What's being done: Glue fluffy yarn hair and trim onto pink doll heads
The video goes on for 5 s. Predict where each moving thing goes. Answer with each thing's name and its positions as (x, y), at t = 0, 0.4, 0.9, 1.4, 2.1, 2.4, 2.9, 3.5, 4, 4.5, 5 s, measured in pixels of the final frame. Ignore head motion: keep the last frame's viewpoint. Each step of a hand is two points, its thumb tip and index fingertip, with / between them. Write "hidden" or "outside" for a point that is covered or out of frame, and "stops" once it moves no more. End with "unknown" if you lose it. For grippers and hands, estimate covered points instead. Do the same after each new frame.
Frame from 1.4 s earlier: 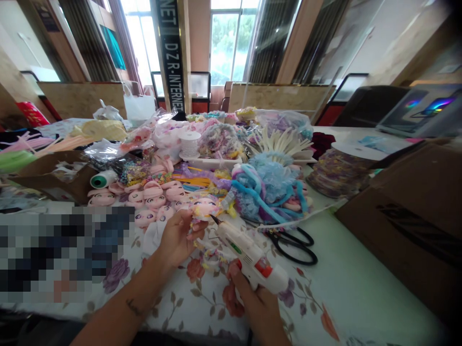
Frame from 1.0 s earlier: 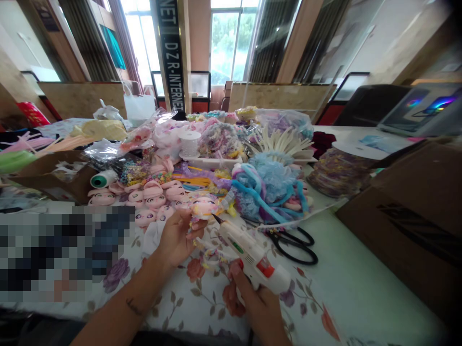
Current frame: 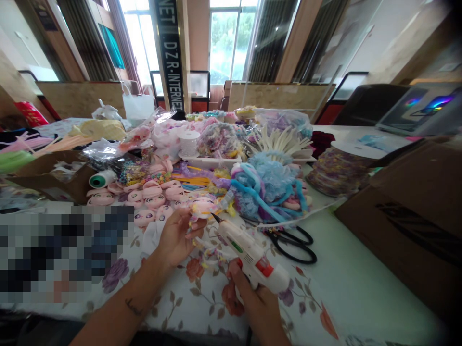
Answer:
white hot glue gun: (254, 257) (254, 257) (253, 257) (254, 257) (254, 257) (255, 256) (253, 259) (376, 241) (378, 248) stops
pastel fluffy yarn strand: (209, 255) (209, 255) (209, 255) (209, 255) (210, 255) (210, 255) (211, 255) (224, 258) (225, 260) (211, 262) (218, 257)
left hand: (192, 211)/(191, 212) (192, 210)/(191, 213) (192, 210)/(192, 212) (192, 210)/(193, 212) (192, 210)/(193, 212) (192, 210)/(194, 212) (187, 209)/(190, 207) (192, 215)/(191, 212) (196, 213)/(197, 212) (192, 209)/(191, 200) (196, 208)/(196, 203)
right hand: (229, 261)/(229, 285) (230, 260)/(228, 283) (230, 261)/(228, 287) (231, 260)/(229, 285) (230, 259)/(228, 286) (231, 259)/(228, 285) (238, 266)/(227, 269) (362, 247)/(361, 258) (271, 255)/(269, 255) (198, 231)/(207, 222) (212, 222)/(210, 222)

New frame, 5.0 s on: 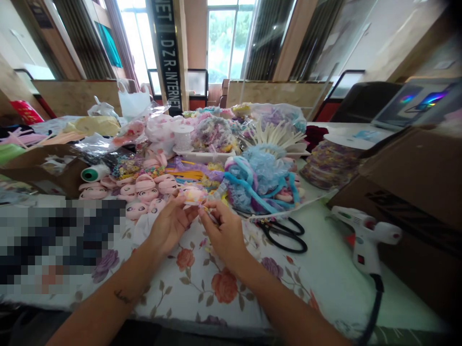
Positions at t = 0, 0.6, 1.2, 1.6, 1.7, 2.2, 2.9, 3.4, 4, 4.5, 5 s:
left hand: (187, 198)/(187, 193) (188, 198)/(193, 195) (189, 197)/(194, 196) (189, 197)/(194, 196) (189, 198)/(193, 195) (190, 198)/(197, 192) (197, 202)/(198, 194) (199, 204)/(192, 187) (196, 202)/(193, 187) (193, 202)/(191, 190) (197, 204)/(192, 190)
right hand: (202, 211)/(200, 211) (206, 205)/(208, 213) (204, 205)/(210, 213) (203, 206)/(210, 214) (204, 206)/(209, 213) (207, 204)/(213, 203) (203, 207)/(210, 207) (203, 206)/(210, 206) (203, 206)/(213, 202) (202, 206)/(211, 201) (201, 208)/(209, 200)

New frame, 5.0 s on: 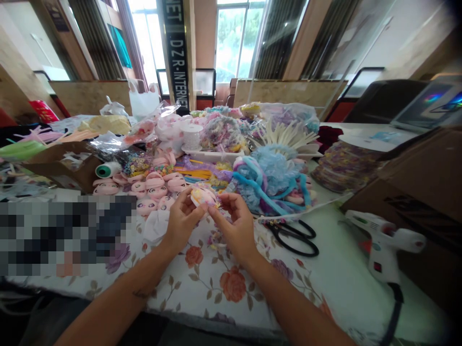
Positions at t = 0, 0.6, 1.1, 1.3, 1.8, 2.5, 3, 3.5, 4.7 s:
pink doll head with yellow trim: (204, 197) (207, 196) (206, 197) (205, 198) (219, 213) (225, 204) (218, 204) (213, 200) (213, 205)
pastel fluffy yarn strand: (217, 240) (218, 239) (219, 240) (218, 241) (242, 241) (238, 232) (228, 229) (228, 225) (231, 251)
left hand: (207, 202)/(202, 189) (205, 200)/(202, 187) (204, 200)/(200, 190) (203, 200)/(199, 190) (224, 225)/(223, 202) (229, 210)/(228, 194) (221, 209)/(220, 194) (216, 206)/(214, 188) (211, 201)/(213, 188)
right hand: (211, 207)/(219, 199) (216, 202)/(220, 195) (214, 203)/(219, 197) (213, 204)/(219, 196) (225, 210)/(225, 199) (229, 204)/(231, 198) (225, 206)/(224, 199) (225, 207)/(223, 202) (294, 234)/(290, 232)

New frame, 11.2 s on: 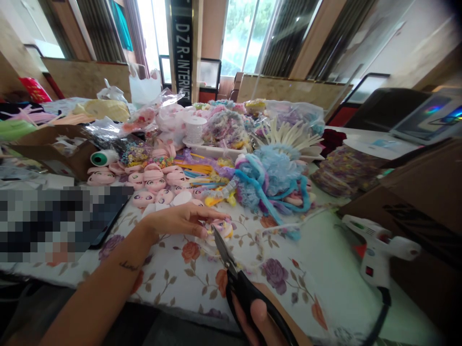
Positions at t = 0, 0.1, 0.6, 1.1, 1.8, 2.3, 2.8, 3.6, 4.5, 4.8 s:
pink doll head with yellow trim: (220, 229) (220, 229) (155, 155) (178, 169) (209, 189) (203, 189) (221, 206) (223, 208) (219, 211) (220, 211)
black scissors: (240, 284) (243, 281) (267, 278) (275, 256) (303, 257) stops
pastel fluffy yarn strand: (217, 254) (215, 253) (195, 221) (220, 223) (262, 226) (227, 225) (234, 229) (237, 224) stops
left hand: (211, 237)/(230, 218) (210, 235)/(228, 217) (141, 155)/(153, 145) unknown
right hand: (254, 301)/(230, 318) (259, 294)/(238, 320) (270, 297)/(286, 303) (279, 264)/(274, 256) (204, 217)/(212, 222) (244, 225)/(239, 217) (221, 221)/(222, 193) (222, 223)/(222, 197) (220, 228)/(222, 198) (220, 229)/(223, 198)

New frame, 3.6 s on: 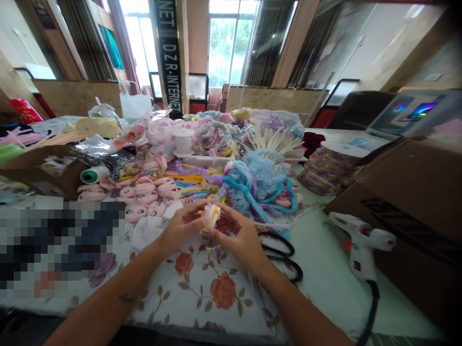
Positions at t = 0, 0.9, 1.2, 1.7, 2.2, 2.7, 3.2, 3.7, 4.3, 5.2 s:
pink doll head with yellow trim: (211, 216) (207, 219) (208, 219) (208, 219) (208, 218) (208, 219) (205, 214) (212, 221) (213, 219) (207, 225)
pastel fluffy yarn strand: (225, 231) (224, 233) (224, 233) (224, 233) (224, 233) (222, 233) (216, 240) (214, 244) (188, 216) (207, 242)
left hand: (208, 217)/(213, 202) (208, 225)/(212, 208) (207, 223)/(212, 207) (207, 221)/(209, 196) (209, 224)/(210, 197) (210, 229)/(211, 198) (208, 227)/(207, 194) (209, 213)/(209, 205) (180, 191)/(178, 192) (204, 212)/(208, 211)
right hand: (210, 231)/(210, 205) (209, 236)/(210, 206) (209, 237)/(210, 206) (209, 238)/(210, 206) (209, 237)/(211, 207) (210, 237)/(212, 208) (216, 225)/(217, 200) (218, 214)/(213, 208) (216, 221)/(219, 207) (217, 231)/(208, 217)

